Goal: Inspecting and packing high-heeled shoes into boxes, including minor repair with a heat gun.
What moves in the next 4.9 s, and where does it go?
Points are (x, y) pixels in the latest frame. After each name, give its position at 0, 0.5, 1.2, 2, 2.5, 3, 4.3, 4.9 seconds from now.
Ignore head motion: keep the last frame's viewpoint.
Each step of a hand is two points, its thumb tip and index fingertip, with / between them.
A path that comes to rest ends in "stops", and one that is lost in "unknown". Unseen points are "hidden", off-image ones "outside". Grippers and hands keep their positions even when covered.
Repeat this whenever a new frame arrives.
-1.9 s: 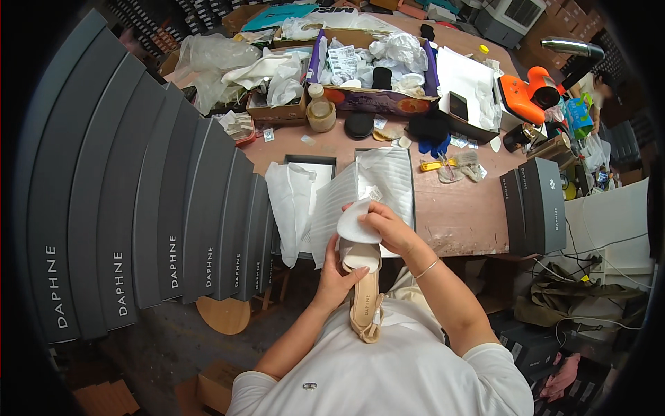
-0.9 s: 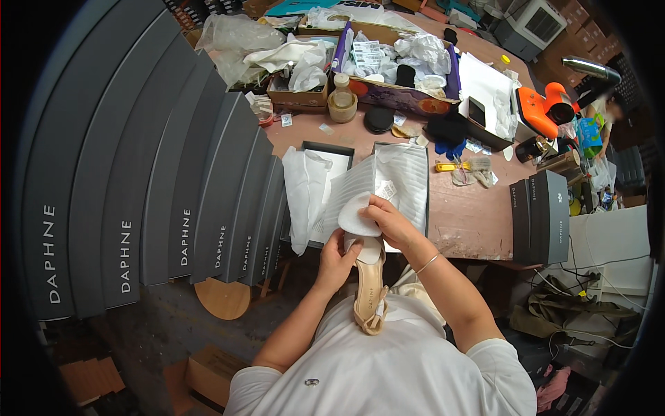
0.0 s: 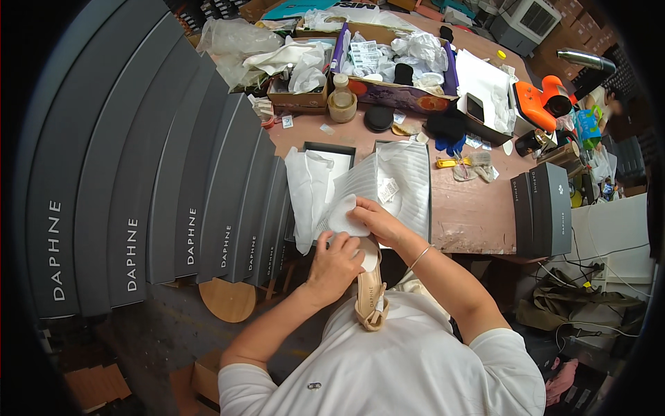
beige high-heeled shoe with glittery toe: (369, 277) (365, 274) (369, 266) (361, 250) (371, 257) (320, 191) stops
white foam toe pad: (346, 216) (343, 217) (368, 233) (381, 237) (366, 223) hidden hidden hidden
white ribbed foam wrapping sheet: (379, 183) (379, 183) (379, 183) (379, 183) (379, 183) (381, 200) (409, 198) (397, 221)
left hand: (361, 270)/(361, 256) (372, 276)/(369, 274) (359, 247)/(370, 242) (346, 228)/(370, 228) (359, 234)/(381, 239) (398, 197)/(373, 191) (381, 220)/(363, 202) (376, 210)/(382, 205)
right hand: (349, 213)/(340, 209) (347, 213)/(338, 211) (378, 236)/(379, 224) (384, 244)/(386, 230) (365, 229)/(371, 194) (432, 194)/(433, 187) (454, 192)/(466, 163) (428, 201)/(413, 203)

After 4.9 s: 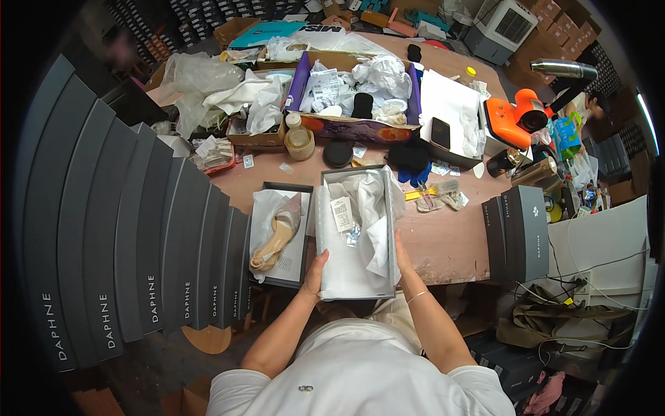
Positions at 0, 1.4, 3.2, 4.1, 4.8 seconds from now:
beige high-heeled shoe with glittery toe: hidden (342, 294) (338, 280) (320, 266) (320, 276)
white foam toe pad: hidden hidden (334, 263) (315, 247) (346, 227)
white tissue shoe bag: (372, 220) (334, 272) (353, 221) (347, 220) (342, 256)
white ribbed foam wrapping sheet: (355, 260) (367, 245) stops
left hand: (331, 253)/(340, 245) (344, 282)/(346, 264) (340, 300)/(350, 279) (325, 281)/(324, 264) (322, 282)/(312, 264)
right hand: (390, 234)/(377, 235) (360, 236)/(364, 235) (348, 261)/(351, 245) (347, 236)/(348, 232) (356, 242)/(354, 234)

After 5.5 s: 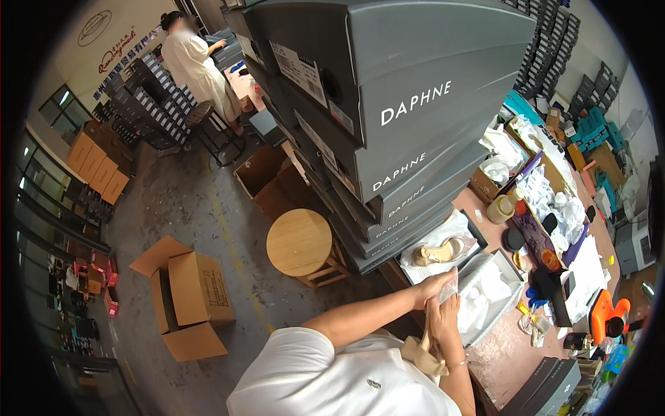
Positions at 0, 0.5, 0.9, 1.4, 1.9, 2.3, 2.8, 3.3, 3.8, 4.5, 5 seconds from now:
beige high-heeled shoe with glittery toe: (434, 328) (412, 307) (420, 295) (420, 322) (439, 319) (423, 352) (421, 349) (420, 345) (414, 341) stops
left hand: (452, 272)/(458, 282) (426, 257)/(436, 266) (422, 249)/(436, 261) (429, 267)/(439, 276) (426, 267)/(432, 263) (410, 334)/(414, 327) (411, 333)/(421, 325) (415, 328)/(413, 324) (406, 327)/(404, 317) (403, 331)/(406, 314) (399, 330)/(395, 315)
right hand: (429, 299)/(442, 283) (459, 311)/(451, 304) (454, 297)/(450, 289) (420, 291)/(427, 278) (450, 345)/(468, 321) (432, 366)/(442, 357) (421, 367)/(431, 355) (422, 362)/(432, 352) (417, 361)/(427, 347) stops

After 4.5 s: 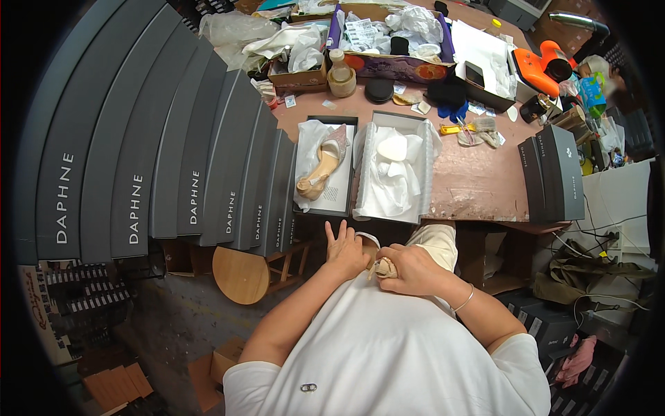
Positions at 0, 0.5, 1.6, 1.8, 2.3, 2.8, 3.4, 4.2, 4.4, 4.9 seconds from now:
beige high-heeled shoe with glittery toe: (374, 260) (374, 261) (375, 260) (374, 260) (372, 258) (372, 260) (374, 261) (412, 277) (424, 288) (424, 279)
left hand: (365, 255)/(354, 239) (362, 257)/(349, 247) (360, 250)/(356, 243) (360, 252)/(357, 247) (365, 250)/(357, 248) (367, 238)/(365, 240) (375, 235)/(372, 237) (424, 264)/(422, 261) (424, 270)/(423, 268) (414, 271)/(414, 255)
right hand: (383, 281)/(382, 259) (384, 281)/(382, 261) (381, 282)/(380, 260) (383, 282)/(381, 259) (378, 278)/(377, 257) (375, 278)/(378, 259) (375, 276)/(380, 259) (414, 259)/(415, 256) (429, 253)/(430, 252) (426, 262)/(424, 253)

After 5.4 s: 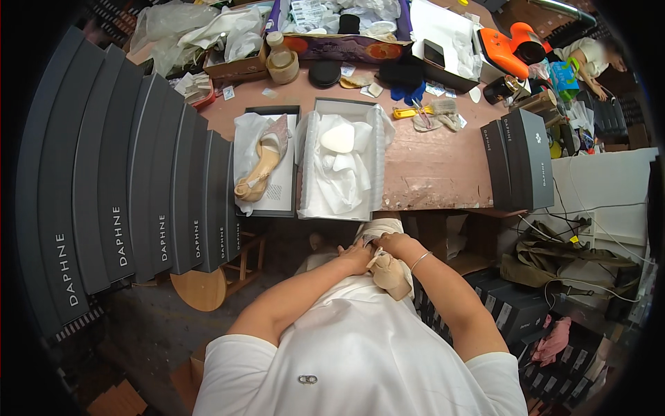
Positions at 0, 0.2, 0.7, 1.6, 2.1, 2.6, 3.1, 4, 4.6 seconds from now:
beige high-heeled shoe with glittery toe: (384, 266) (389, 268) (383, 269) (367, 271) (375, 270) (374, 271) (376, 272) (377, 274) (380, 264)
left hand: (372, 268)/(370, 246) (369, 260)/(368, 249) (371, 267)/(368, 254) (361, 258)/(360, 240) (367, 243)/(364, 239) (368, 243)/(365, 241) (369, 243)/(365, 240) (372, 243)/(371, 241) (370, 261)/(372, 254)
right hand: (379, 253)/(375, 245) (379, 256)/(374, 248) (371, 251)/(370, 245) (361, 249)/(364, 244) (368, 256)/(367, 252) (370, 255)/(370, 250) (378, 250)/(380, 248) (377, 248)/(376, 241) (368, 245)/(367, 241)

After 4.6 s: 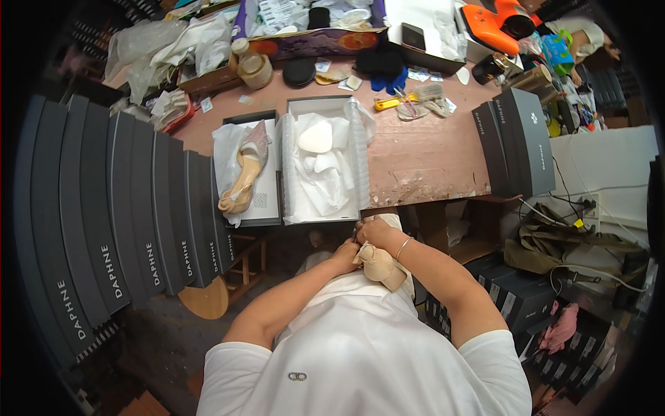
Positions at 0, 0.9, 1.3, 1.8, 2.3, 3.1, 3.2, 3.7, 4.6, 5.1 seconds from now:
beige high-heeled shoe with glittery toe: (376, 262) (386, 261) (392, 268) (377, 266) (364, 278) (352, 268) (352, 268) (356, 268) (364, 265) (366, 265)
left hand: (366, 259)/(368, 252) (361, 237)/(370, 242) (371, 223)/(387, 223) (339, 222)/(369, 217) (325, 224)/(358, 218) (331, 239)/(330, 218) (334, 240)/(333, 219) (338, 245)/(335, 220) (344, 243)/(340, 225) (346, 243)/(343, 226)
right hand: (362, 244)/(361, 239) (367, 251)/(372, 248) (380, 235)/(384, 228) (357, 227)/(358, 219) (354, 253)/(351, 247) (342, 249)/(342, 242) (342, 242)/(340, 232) (337, 234)/(335, 226) (344, 234)/(344, 224) (351, 236)/(347, 225)

